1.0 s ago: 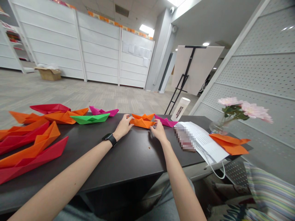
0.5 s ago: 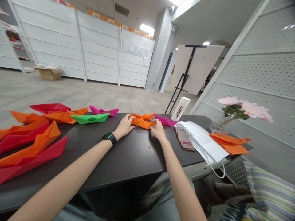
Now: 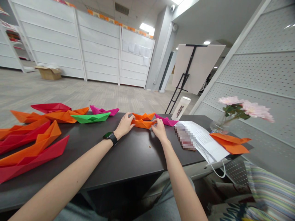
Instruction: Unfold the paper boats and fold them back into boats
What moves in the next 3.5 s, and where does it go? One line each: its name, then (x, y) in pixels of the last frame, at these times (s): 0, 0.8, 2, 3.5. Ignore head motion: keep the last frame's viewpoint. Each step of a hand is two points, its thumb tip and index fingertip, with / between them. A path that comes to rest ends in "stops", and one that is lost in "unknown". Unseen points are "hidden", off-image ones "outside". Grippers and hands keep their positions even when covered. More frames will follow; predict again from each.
left hand: (134, 124)/(135, 120) (133, 122)/(136, 124) (134, 124)/(138, 123) (130, 127)/(130, 126)
right hand: (153, 126)/(153, 123) (151, 123)/(152, 123) (153, 122)/(154, 120) (163, 120)/(161, 120)

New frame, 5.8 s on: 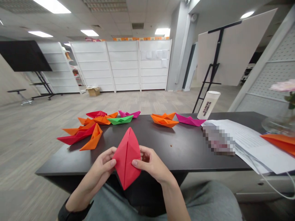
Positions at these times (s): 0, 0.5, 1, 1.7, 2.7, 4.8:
red paper boat: (127, 158) (120, 155) (122, 163) (130, 161) (124, 181) (143, 191)
left hand: (117, 160)/(119, 157) (106, 162)/(104, 163) (112, 161)/(110, 162) (121, 173)/(112, 174) (108, 166)/(111, 173) outside/(135, 198)
right hand: (131, 161)/(130, 154) (134, 155)/(138, 159) (122, 169)/(123, 155) (136, 171)/(134, 153) (140, 167)/(138, 148) (150, 153)/(152, 154)

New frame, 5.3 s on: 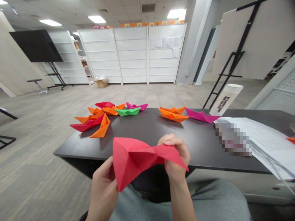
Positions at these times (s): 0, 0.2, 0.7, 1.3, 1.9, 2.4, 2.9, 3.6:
red paper boat: (141, 160) (146, 173) (147, 189) (141, 158) (159, 163) (138, 141) (158, 140) (146, 153)
left hand: (134, 171)/(128, 157) (124, 173)/(120, 159) (127, 190)/(131, 164) (127, 167)/(115, 144) unknown
right hand: (164, 147)/(167, 148) (168, 162)/(167, 161) (163, 159)/(159, 161) (172, 138)/(168, 136) (183, 135)/(180, 136) (172, 131)/(169, 130) (181, 130)/(180, 129) (183, 132)/(181, 131)

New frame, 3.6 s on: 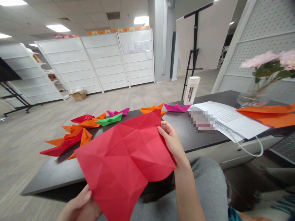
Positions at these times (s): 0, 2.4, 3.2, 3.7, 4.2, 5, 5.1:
red paper boat: (127, 157) (128, 167) (133, 158) (125, 161) (122, 159) (116, 170) (117, 168)
left hand: (95, 190)/(105, 176) (118, 210)/(132, 197) (125, 175)/(127, 154) (107, 170)/(112, 166) (107, 164)/(111, 157) (103, 158)/(108, 147) (104, 157)/(110, 147)
right hand: (157, 127)/(157, 126) (157, 134)/(151, 132) (138, 156)/(134, 146) (139, 163)/(134, 162) (139, 152)/(138, 157) (133, 163)/(133, 169) (134, 162)/(134, 168)

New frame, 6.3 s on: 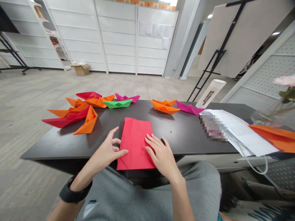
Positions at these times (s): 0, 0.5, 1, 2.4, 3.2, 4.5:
red paper boat: (136, 144) (137, 145) (134, 137) (136, 135) (135, 132) (140, 128)
left hand: (128, 149)/(118, 128) (119, 168)/(131, 147) (123, 141)/(119, 142) (126, 155)/(123, 140) (138, 130)/(135, 124) (130, 119)/(132, 123)
right hand: (148, 147)/(143, 140) (149, 147)/(144, 141) (151, 147)/(148, 143) (150, 149)/(146, 148) (146, 129)/(150, 128) (153, 136)/(143, 132)

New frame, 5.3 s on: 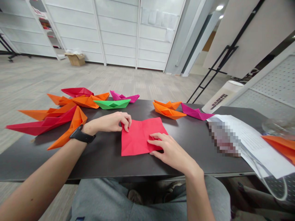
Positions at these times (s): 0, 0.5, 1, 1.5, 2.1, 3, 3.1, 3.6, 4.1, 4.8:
red paper boat: (142, 136) (141, 131) (142, 130) (143, 128) (145, 136) (145, 132) (143, 134) (146, 133) (145, 135) (147, 132)
left hand: (124, 128)/(126, 134) (121, 133)/(129, 138) (122, 131)/(127, 131) (137, 143)/(132, 143) (135, 143)/(135, 142) (132, 158)/(144, 140) (122, 155)/(139, 139) (130, 133)/(135, 133) (129, 140)/(132, 145) (140, 135)/(140, 130)
right hand: (152, 152)/(146, 144) (144, 149)/(141, 143) (159, 147)/(148, 143) (152, 137)/(151, 139) (151, 156)/(148, 136) (149, 149)/(143, 138) (150, 148)/(145, 140) (154, 147)/(150, 142) (152, 148)/(146, 140) (150, 146)/(144, 141)

